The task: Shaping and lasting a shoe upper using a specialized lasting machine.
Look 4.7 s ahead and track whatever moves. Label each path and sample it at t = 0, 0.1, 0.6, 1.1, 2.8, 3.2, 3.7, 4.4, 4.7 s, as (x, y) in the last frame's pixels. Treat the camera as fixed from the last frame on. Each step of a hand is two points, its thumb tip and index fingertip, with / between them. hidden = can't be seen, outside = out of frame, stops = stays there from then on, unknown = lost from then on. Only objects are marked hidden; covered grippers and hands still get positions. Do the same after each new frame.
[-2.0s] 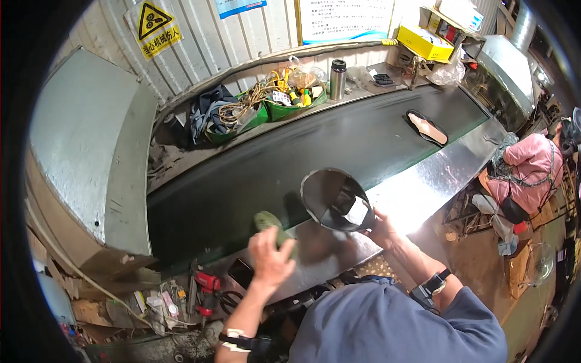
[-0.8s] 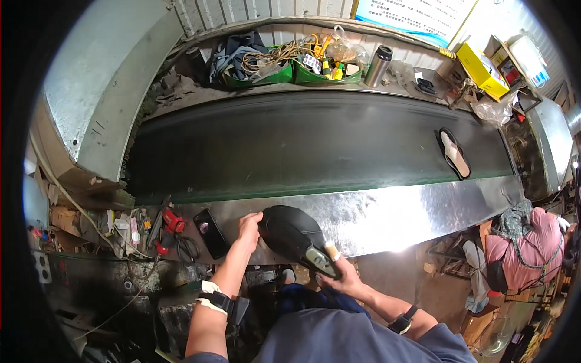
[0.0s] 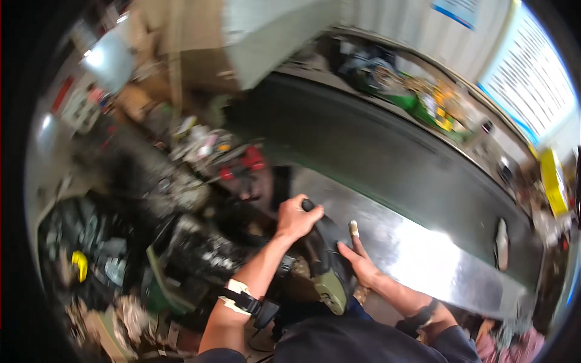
black leather shoe upper: (323, 243) (294, 255) (133, 308) (111, 289) (117, 280) (116, 280) (117, 279) (118, 280) (112, 280)
green shoe last: (330, 291) (307, 305) (157, 344) (128, 317) (131, 307) (132, 308) (131, 305) (134, 307) (128, 307)
left hand: (320, 207)/(309, 209) (290, 212)/(280, 212) (116, 295)/(126, 292) (129, 303)/(133, 300) (129, 290)/(132, 278) (130, 293)/(134, 282) (130, 291)/(136, 281) (131, 297)/(138, 287) (130, 295)/(135, 282)
right hand: (341, 243)/(351, 235) (317, 253)/(320, 235) (165, 296)/(165, 289) (137, 279)/(138, 271) (135, 268)/(140, 255) (138, 271)/(144, 255) (137, 269)/(143, 255) (143, 269)/(151, 267) (141, 274)/(144, 276)

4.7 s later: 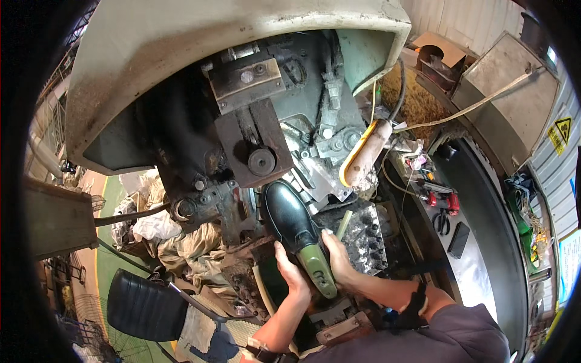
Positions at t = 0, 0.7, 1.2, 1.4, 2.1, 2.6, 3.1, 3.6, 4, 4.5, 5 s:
black leather shoe upper: (289, 214) (288, 210) (288, 210) (288, 210) (301, 223) (303, 223) (305, 226) (308, 227) (301, 235) (301, 235) (297, 231)
green shoe last: (318, 270) (319, 268) (319, 268) (319, 268) (314, 259) (311, 257) (310, 257) (310, 256) (316, 261) stops
left hand: (275, 241)/(296, 231) (244, 291)/(248, 288) (249, 313)/(248, 310) (248, 292)/(243, 287) (327, 257)/(282, 235) (322, 256)/(282, 236) (323, 256)/(282, 236) (325, 257)/(286, 235) (276, 277)/(271, 265) (270, 273)/(274, 268) (264, 281)/(266, 274)
right hand: (325, 231)/(312, 232) (375, 237)/(373, 227) (373, 236)/(370, 226) (352, 250)/(349, 236) (350, 254)/(349, 239) (352, 253)/(350, 239) (353, 251)/(351, 239) (355, 249)/(354, 240) (356, 247)/(356, 235) (304, 282)/(337, 221) (317, 271)/(328, 226)

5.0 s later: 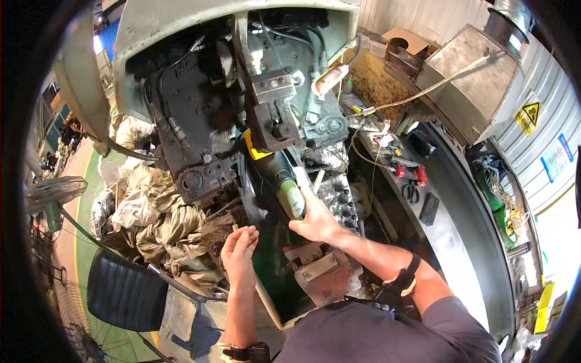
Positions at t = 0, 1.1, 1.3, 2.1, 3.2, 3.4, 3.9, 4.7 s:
black leather shoe upper: (275, 169) (471, 235) (475, 246) (509, 300) stops
green shoe last: (292, 199) (468, 257) (474, 259) (509, 302) stops
black leather shoe upper: (422, 142) (422, 142) (422, 142) (422, 142) (450, 232) (448, 238) (463, 268) (463, 277)
green shoe last: hidden (433, 134) (433, 134) (433, 134) (421, 142) (419, 143) (492, 209) (496, 246)
left hand: (243, 233)/(245, 228) (425, 211)/(422, 215) (431, 221)/(428, 225) (420, 201)/(416, 191) (385, 145)/(380, 132) (398, 153)/(395, 137) (453, 227)/(462, 223) (472, 229)/(468, 238)
right hand: (293, 219)/(301, 177) (445, 275)/(458, 249) (459, 271)/(467, 254) (482, 304)/(486, 304) (470, 241)/(463, 240) (471, 245)/(465, 244) (468, 289)/(465, 281) (478, 286)/(479, 283)

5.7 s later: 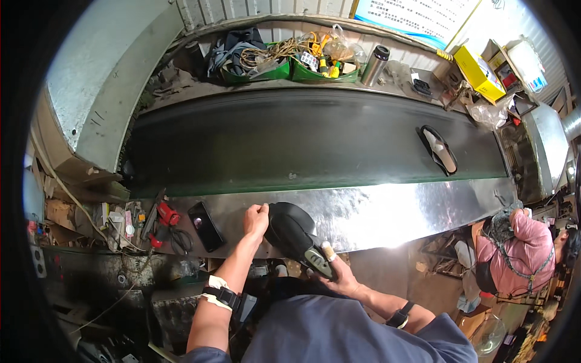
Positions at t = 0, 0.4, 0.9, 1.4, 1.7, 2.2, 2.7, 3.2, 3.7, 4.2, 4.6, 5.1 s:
black leather shoe upper: (290, 230) (297, 232) (268, 273) outside outside outside outside outside outside stops
green shoe last: (317, 261) (320, 260) (292, 311) outside outside outside outside outside stops
left hand: (272, 204)/(264, 208) (286, 207)/(270, 208) (243, 238)/(235, 242) outside outside outside outside outside outside outside outside outside
right hand: (318, 274)/(325, 248) (317, 278)/(323, 244) (281, 257)/(285, 238) outside/(184, 358) outside outside/(153, 362) outside/(154, 362) outside/(149, 351) outside/(152, 355) (222, 283)/(223, 281) (227, 284)/(224, 275) (163, 354)/(162, 343)

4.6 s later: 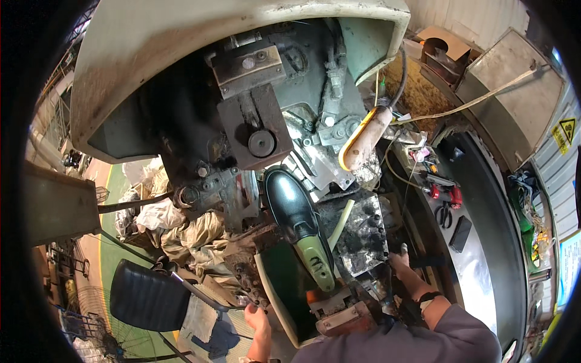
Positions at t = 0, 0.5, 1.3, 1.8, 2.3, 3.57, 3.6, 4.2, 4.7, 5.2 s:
black leather shoe upper: (290, 204) (290, 204) (294, 197) (292, 198) (294, 201) (304, 211) (305, 211) (306, 213) (306, 214) (319, 215)
green shoe last: (316, 262) (316, 262) (319, 255) (312, 252) (298, 243) (292, 241) (293, 241) (297, 245) (302, 253) (314, 254)
left hand: (268, 306)/(263, 302) (264, 253)/(264, 245) (277, 224)/(299, 216) (293, 242)/(273, 224) (316, 246)/(280, 222) (312, 246)/(274, 225) (312, 246)/(274, 226) (313, 247)/(278, 226) (271, 231)/(277, 219) (307, 231)/(311, 220)
right hand: (391, 257)/(395, 250) (349, 218)/(347, 211) (331, 214)/(315, 214) (358, 241)/(358, 219) (367, 223)/(381, 214) (355, 238)/(350, 228) (355, 238)/(350, 228) (356, 235)/(354, 233) (357, 233)/(354, 230) (362, 235)/(362, 228)

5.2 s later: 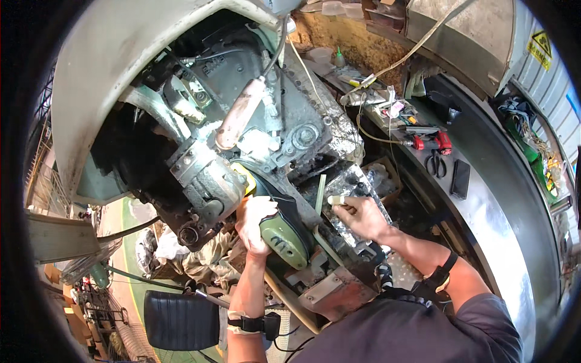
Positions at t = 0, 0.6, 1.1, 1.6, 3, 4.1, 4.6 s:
black leather shoe upper: (277, 203) (268, 200) (301, 260) (415, 238) (543, 275) stops
green shoe last: (283, 241) (286, 238) (361, 304) (445, 288) (542, 278) stops
black leather shoe upper: (443, 106) (443, 106) (443, 106) (443, 106) (443, 106) (497, 209) (507, 243)
left hand: (268, 222)/(272, 211) (258, 253)/(261, 235) (293, 256)/(271, 224) (419, 220)/(407, 194) (441, 143)/(438, 133) (421, 116)/(412, 100) (474, 160)/(486, 151)
right hand: (337, 211)/(337, 204) (289, 262)/(289, 217) (361, 308)/(356, 287) (430, 298)/(457, 265) (495, 259)/(496, 256) (515, 225)/(510, 226) (512, 269)/(506, 261)

